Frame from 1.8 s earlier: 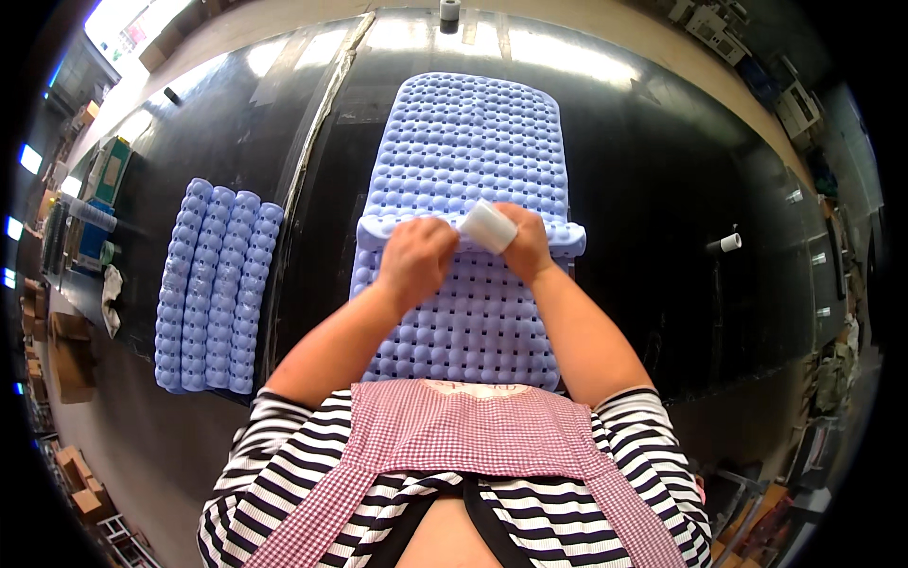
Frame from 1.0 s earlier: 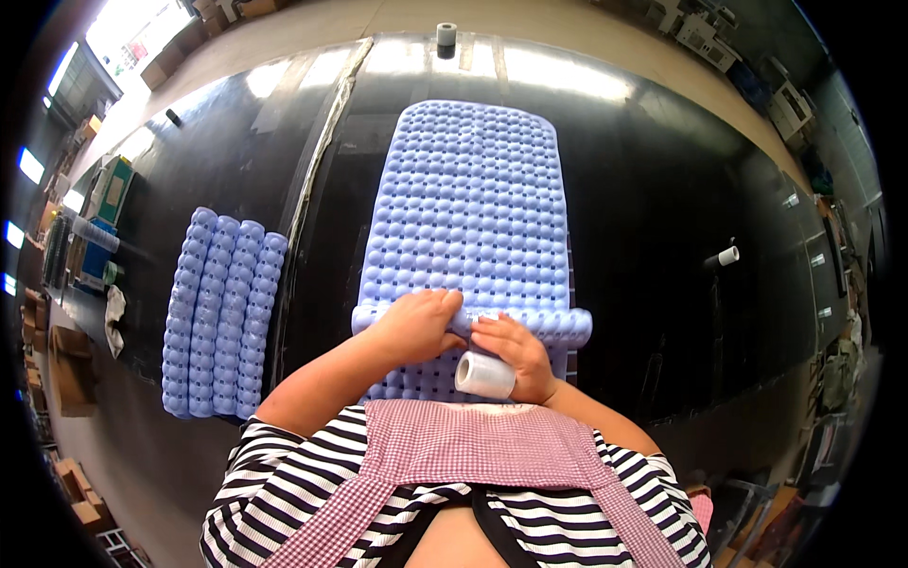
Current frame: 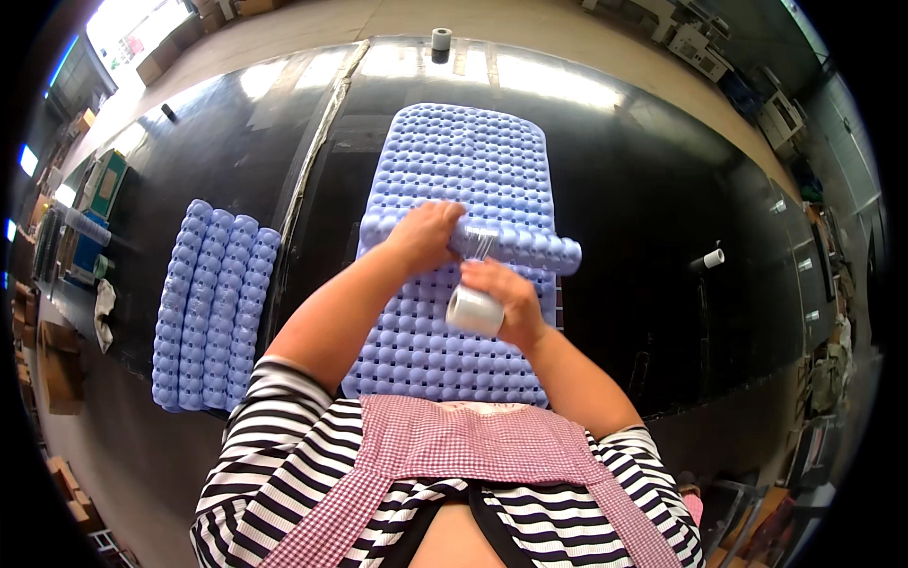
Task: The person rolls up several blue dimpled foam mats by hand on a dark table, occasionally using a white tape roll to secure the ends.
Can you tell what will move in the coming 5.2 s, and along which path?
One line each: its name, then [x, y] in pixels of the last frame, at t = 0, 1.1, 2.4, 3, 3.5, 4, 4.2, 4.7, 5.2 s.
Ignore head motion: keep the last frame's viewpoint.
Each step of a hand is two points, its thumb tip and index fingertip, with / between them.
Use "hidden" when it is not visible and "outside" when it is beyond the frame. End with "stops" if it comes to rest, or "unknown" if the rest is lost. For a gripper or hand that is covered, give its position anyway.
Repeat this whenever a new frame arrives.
blue dimpled mat: [471, 239] [466, 220] [194, 273] [176, 298] stops
blue dimpled mat: [457, 220] [457, 220] [457, 220] [456, 248] [462, 254] [472, 404] [469, 261] [475, 241] [468, 240]
white tape roll: [475, 311] [469, 242] [615, 348] [614, 355] stops
left hand: [453, 260]/[458, 223] [454, 239]/[454, 197] [170, 323]/[172, 312] [386, 351]/[345, 321] [373, 359]/[358, 324] [247, 422]/[242, 406] [178, 71]/[170, 42] [399, 276]/[402, 258] [403, 373]/[407, 368]
right hand: [464, 314]/[464, 281] [466, 232]/[461, 217] [625, 338]/[620, 340] [548, 363]/[572, 339] [535, 367]/[558, 341] [695, 414]/[702, 367] [787, 263]/[792, 203] [532, 330]/[535, 312] [502, 387]/[501, 376]

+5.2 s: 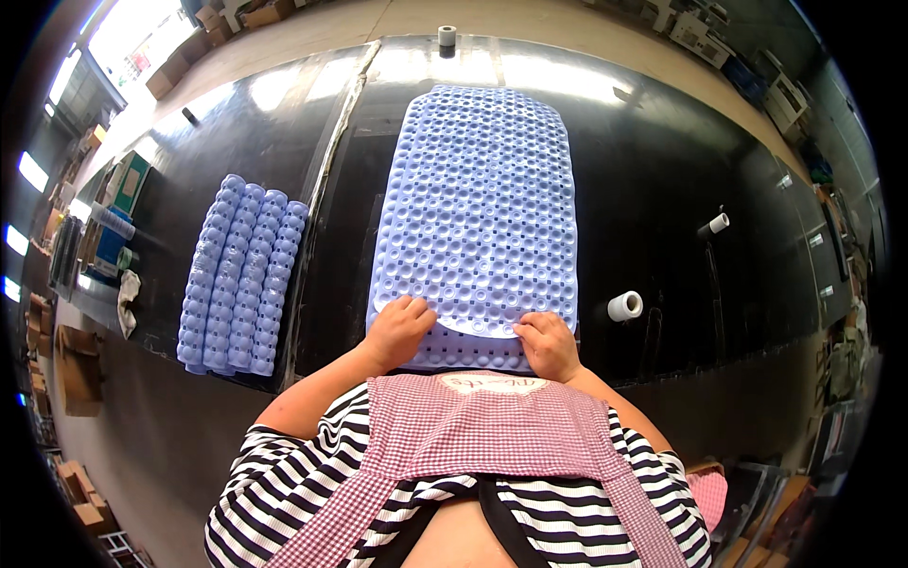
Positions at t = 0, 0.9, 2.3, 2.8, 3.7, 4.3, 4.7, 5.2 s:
blue dimpled mat: [480, 202] [475, 214] [478, 207] [474, 186] [476, 176] [476, 208] [475, 192] [477, 189]
left hand: [423, 330]/[427, 325] [427, 346]/[442, 333] [425, 301]/[431, 294] [477, 241]/[456, 203] [459, 233]/[468, 215] [470, 236]/[478, 216] [478, 237]/[483, 211] [471, 217]/[474, 189]
right hand: [519, 342]/[518, 331] [526, 351]/[516, 337] [536, 300]/[537, 294] [515, 243]/[531, 202] [510, 237]/[511, 214] [506, 284]/[506, 261] [495, 228]/[492, 198] [501, 213]/[497, 190]

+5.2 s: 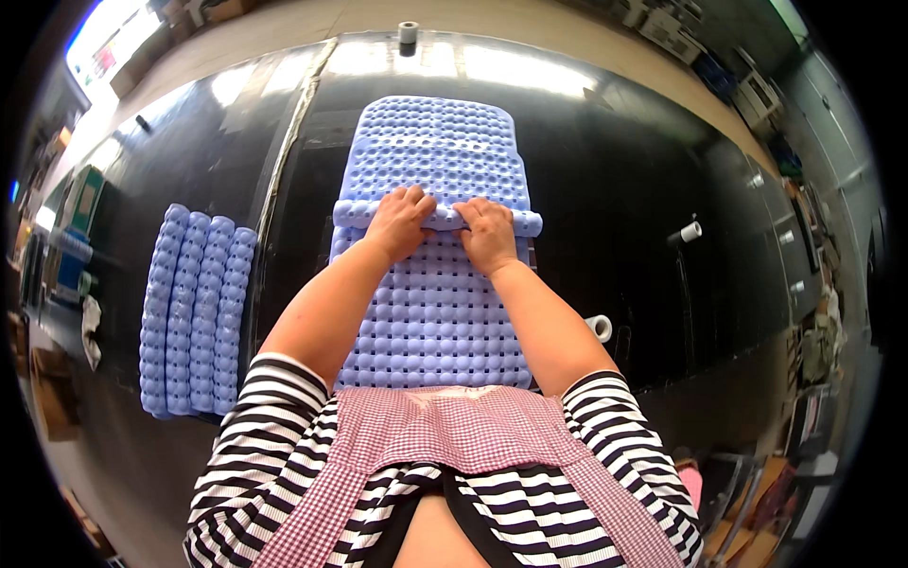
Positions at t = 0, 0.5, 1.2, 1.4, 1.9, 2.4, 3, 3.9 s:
blue dimpled mat: [437, 206] [433, 303] [438, 253] [440, 253] [434, 333] [430, 342] [433, 351] [432, 265]
white tape roll: [599, 328] [599, 328] [599, 328] [590, 333] [562, 325] [454, 336] [443, 409] [442, 327]
left hand: [431, 238]/[434, 208] [435, 348]/[438, 314] [450, 279]/[449, 236] [446, 280]/[446, 239] [436, 363]/[441, 325] [449, 343]/[444, 290] [433, 322]/[422, 310] [413, 277]/[421, 226]
right hand: [463, 233]/[458, 209] [455, 328]/[451, 297] [600, 297]/[601, 278] [602, 327]/[593, 308] [565, 301]/[561, 294] [445, 326]/[448, 326] [428, 392]/[457, 315] [436, 320]/[428, 290]

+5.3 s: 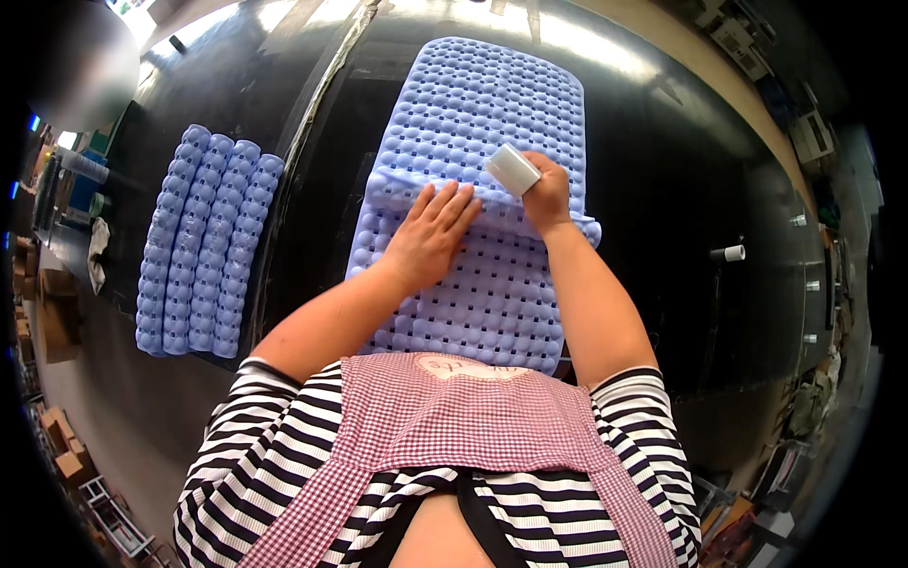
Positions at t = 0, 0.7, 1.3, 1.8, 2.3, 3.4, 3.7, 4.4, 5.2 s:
blue dimpled mat: [485, 207] [472, 274] [495, 198] [335, 153] [165, 216] [146, 239] stops
blue dimpled mat: [475, 170] [475, 170] [475, 170] [475, 170] [475, 170] [476, 197] [484, 289] [475, 208] [476, 203]
white tape roll: [512, 170] [482, 325] [490, 234] [623, 328] [642, 326] [641, 340] stops
left hand: [460, 237]/[478, 206] [452, 283]/[457, 250] [478, 212]/[483, 170] [319, 189]/[298, 147] [159, 256]/[153, 237] [370, 308]/[356, 260] [281, 366]/[297, 320] [427, 126]/[461, 61] [406, 320]/[403, 316]
right hand: [512, 167]/[504, 163] [473, 319]/[476, 284] [491, 221]/[490, 201] [626, 323]/[626, 315] [651, 325]/[645, 322] [554, 333]/[574, 298] [665, 383]/[657, 368] [533, 248]/[565, 176] [511, 340]/[514, 336]

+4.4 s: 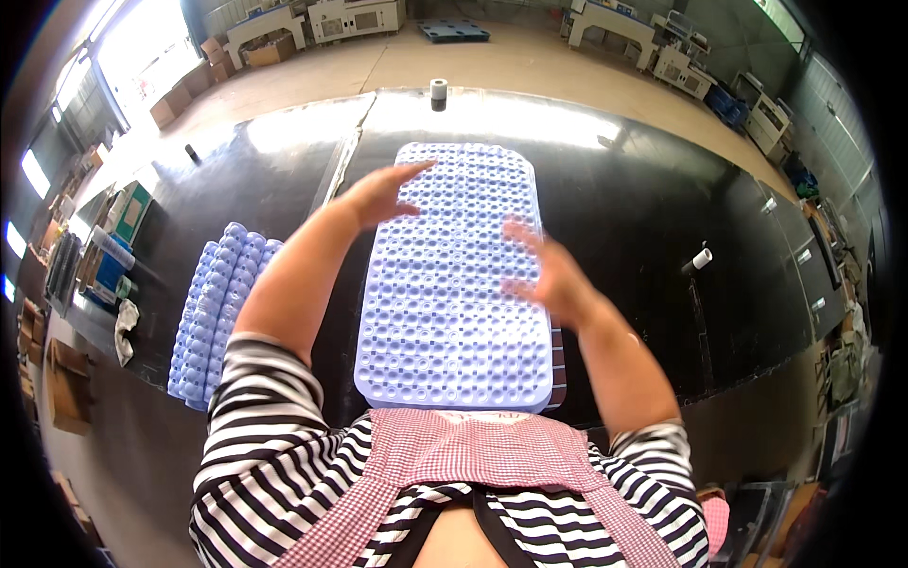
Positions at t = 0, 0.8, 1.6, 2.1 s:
left hand: [416, 216]/[433, 165] [420, 375]/[417, 372] [407, 380]/[419, 372] [415, 375]/[414, 366]
right hand: [504, 288]/[516, 230] [511, 379]/[513, 375] [509, 387]/[504, 380] [508, 379]/[513, 371]

